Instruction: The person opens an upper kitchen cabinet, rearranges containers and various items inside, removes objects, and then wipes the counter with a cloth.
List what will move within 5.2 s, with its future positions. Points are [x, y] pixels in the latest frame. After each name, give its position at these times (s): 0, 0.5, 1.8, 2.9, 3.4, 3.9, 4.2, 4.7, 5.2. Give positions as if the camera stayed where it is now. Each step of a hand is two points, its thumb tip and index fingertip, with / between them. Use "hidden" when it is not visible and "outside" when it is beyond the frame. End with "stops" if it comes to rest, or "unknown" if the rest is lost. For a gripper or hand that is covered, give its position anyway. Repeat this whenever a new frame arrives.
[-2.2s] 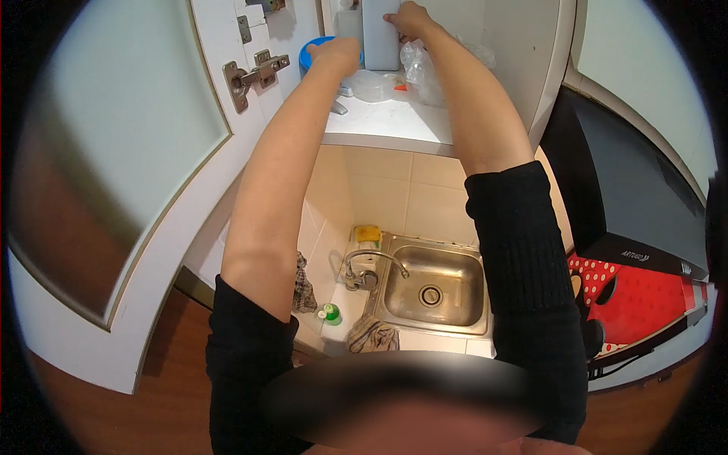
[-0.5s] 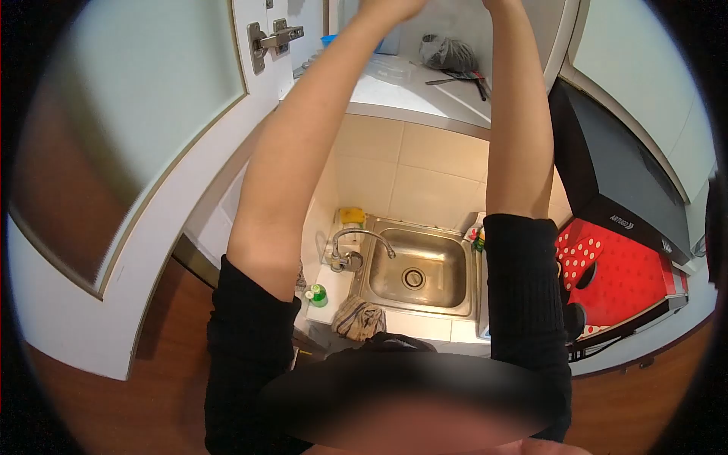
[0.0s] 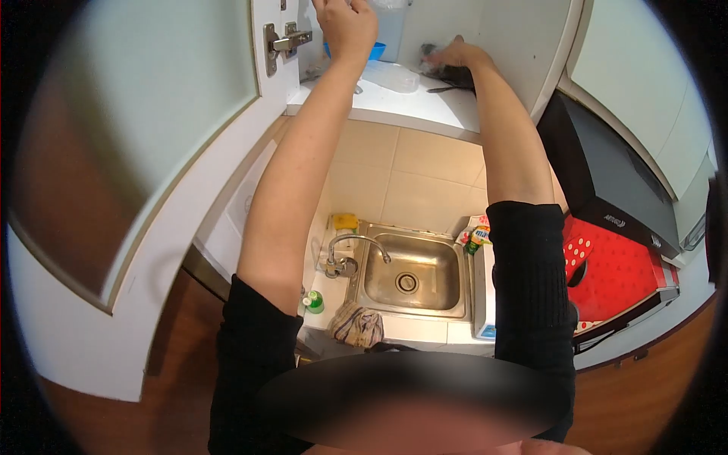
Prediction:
crumpled clear plastic bag: [392, 6] [424, 35] [433, 54] stops
tied plastic bag with dark contents: [446, 65] [465, 22] [430, 13] [417, 13] [415, 6] [415, 6] [409, 9] [395, 13] hidden
left hand: outside [387, 31]/[381, 11] outside/[383, 10] outside/[370, 6] outside outside outside outside [416, 9]/outside
right hand: [431, 50]/[455, 45] [477, 8]/[478, 16] outside outside outside outside outside outside outside

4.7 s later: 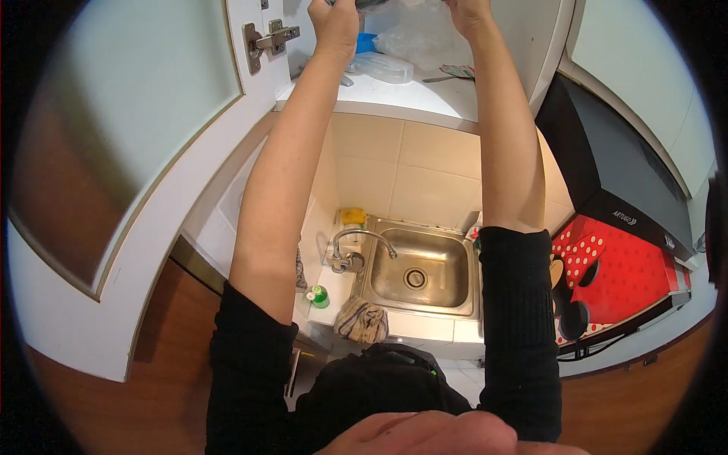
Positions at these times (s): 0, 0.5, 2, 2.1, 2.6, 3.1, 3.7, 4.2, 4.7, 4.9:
crumpled clear plastic bag: [419, 38] [419, 38] [431, 66] [431, 66] [438, 59] [412, 28] stops
tied plastic bag with dark contents: [381, 2] hidden hidden hidden hidden [407, 46] stops
small red packet: [457, 72] [457, 72] [457, 72] [457, 72] [457, 72] [457, 72] [457, 72] [457, 72] [443, 70] [438, 71]
left hand: outside outside [402, 38]/[412, 35] [409, 46]/[419, 39] [397, 51]/[395, 42] [354, 36]/[354, 35] [350, 29]/[350, 31] [369, 19]/[371, 22] [359, 8]/[366, 14] [353, 4]/[362, 12]
right hand: outside outside [428, 11]/[420, 22] [425, 8]/[419, 22] [458, 26]/[471, 27] outside [456, 19]/[476, 23] [462, 63]/[465, 60] [449, 66]/[454, 68] [441, 72]/[454, 70]

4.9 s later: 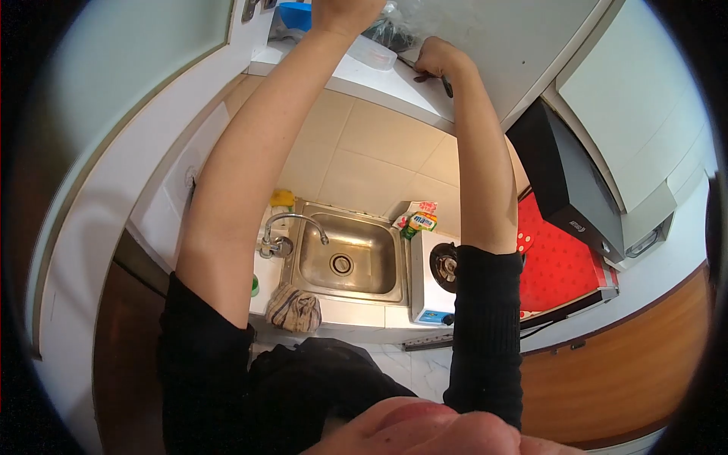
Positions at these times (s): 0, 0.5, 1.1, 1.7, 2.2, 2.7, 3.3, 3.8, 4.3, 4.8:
clear plastic container: [374, 53] [374, 53] [374, 53] [374, 53] [374, 53] [374, 53] hidden hidden [360, 7] [345, 6]
small red packet: [412, 65] [433, 56] outside [331, 6] hidden hidden hidden hidden hidden hidden
left hand: outside [380, 3]/[384, 10] [392, 55]/[388, 62] [365, 28]/[369, 38] [325, 15]/[348, 19] stops
right hand: [414, 66]/[427, 67] [446, 45]/[452, 43] outside outside [363, 46]/[387, 46] [386, 56]/[402, 54] outside unknown

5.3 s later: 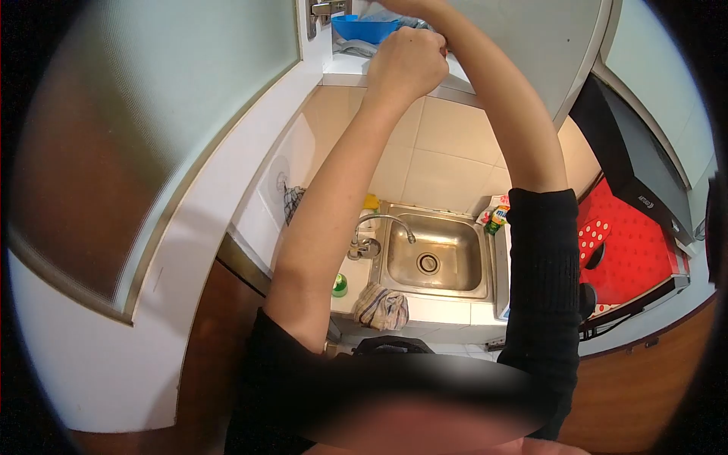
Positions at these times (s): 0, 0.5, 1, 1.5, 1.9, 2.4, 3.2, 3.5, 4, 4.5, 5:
clear plastic container: [379, 11] [362, 12] stops
small orange-tipped utensil: [446, 57] [446, 57] [444, 55] [431, 34] hidden hidden [384, 47] stops
left hand: [434, 51]/[436, 55] [398, 36]/[414, 40] [388, 36]/[408, 39] [394, 38]/[409, 43] [396, 39]/[411, 44] [395, 38]/[413, 42] [385, 34]/[399, 37] [365, 62]/[384, 64] [369, 178]/[383, 184] [369, 216]/[382, 223] [367, 241]/[378, 247]
right hand: outside outside [445, 58]/[443, 52] [434, 39]/[438, 36] [398, 12]/[407, 9] [387, 26]/[389, 20] [485, 42]/[494, 44] [402, 47]/[407, 46] [377, 43]/[390, 41] [385, 35]/[389, 29] [489, 58]/[493, 63]

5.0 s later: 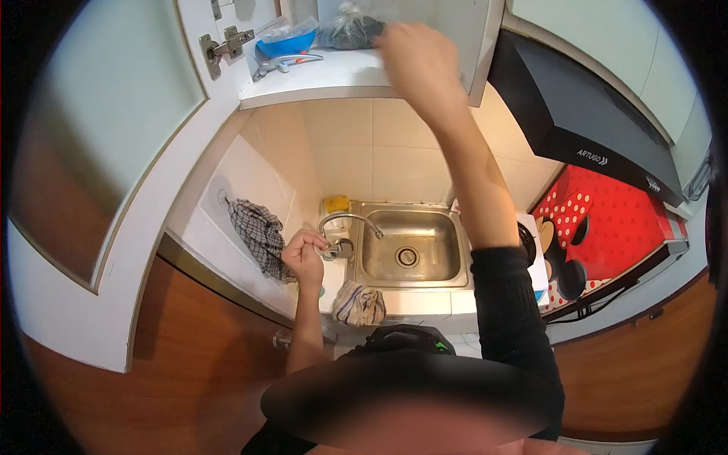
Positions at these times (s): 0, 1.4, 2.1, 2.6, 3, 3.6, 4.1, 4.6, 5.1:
black and white checked cloth: [259, 235] [259, 235] [256, 233] [310, 176] [289, 147] [384, 53] [397, 59] [368, 56] [406, 53]
left hand: [310, 240]/[320, 245] [293, 296]/[302, 300] [301, 294]/[308, 299] [305, 268]/[287, 252] [310, 162]/[268, 129] [383, 62]/[375, 62] [388, 70]/[391, 63] [371, 38]/[370, 39] [401, 54]/[398, 58]
right hand: [377, 46]/[388, 49] [341, 300]/[341, 274] [265, 263]/[272, 225] [317, 182]/[323, 132] [313, 189]/[299, 144] [422, 234]/[411, 219] [420, 246]/[411, 237] [421, 237]/[408, 227] [414, 246]/[407, 238]

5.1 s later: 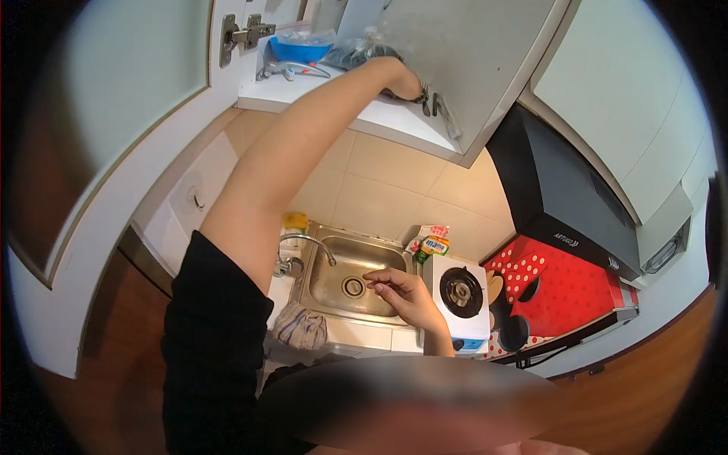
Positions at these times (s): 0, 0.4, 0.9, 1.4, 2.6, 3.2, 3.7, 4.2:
black and white checked cloth: [409, 93] [414, 101] [405, 79] [405, 83] [366, 83] [425, 138] [387, 108] [432, 190]
left hand: [405, 93]/[400, 96] [393, 105]/[414, 102] [416, 65]/[410, 66] [407, 83]/[401, 81] [364, 55]/[372, 61] [420, 140]/[403, 138] [441, 123]/[424, 127] [430, 160]/[408, 169]
right hand: [375, 287]/[369, 277] [377, 301]/[368, 295] [399, 293]/[389, 289] [408, 307]/[399, 305] [406, 306]/[397, 304] [400, 324]/[393, 319] [396, 311]/[385, 310] [404, 298]/[392, 299]

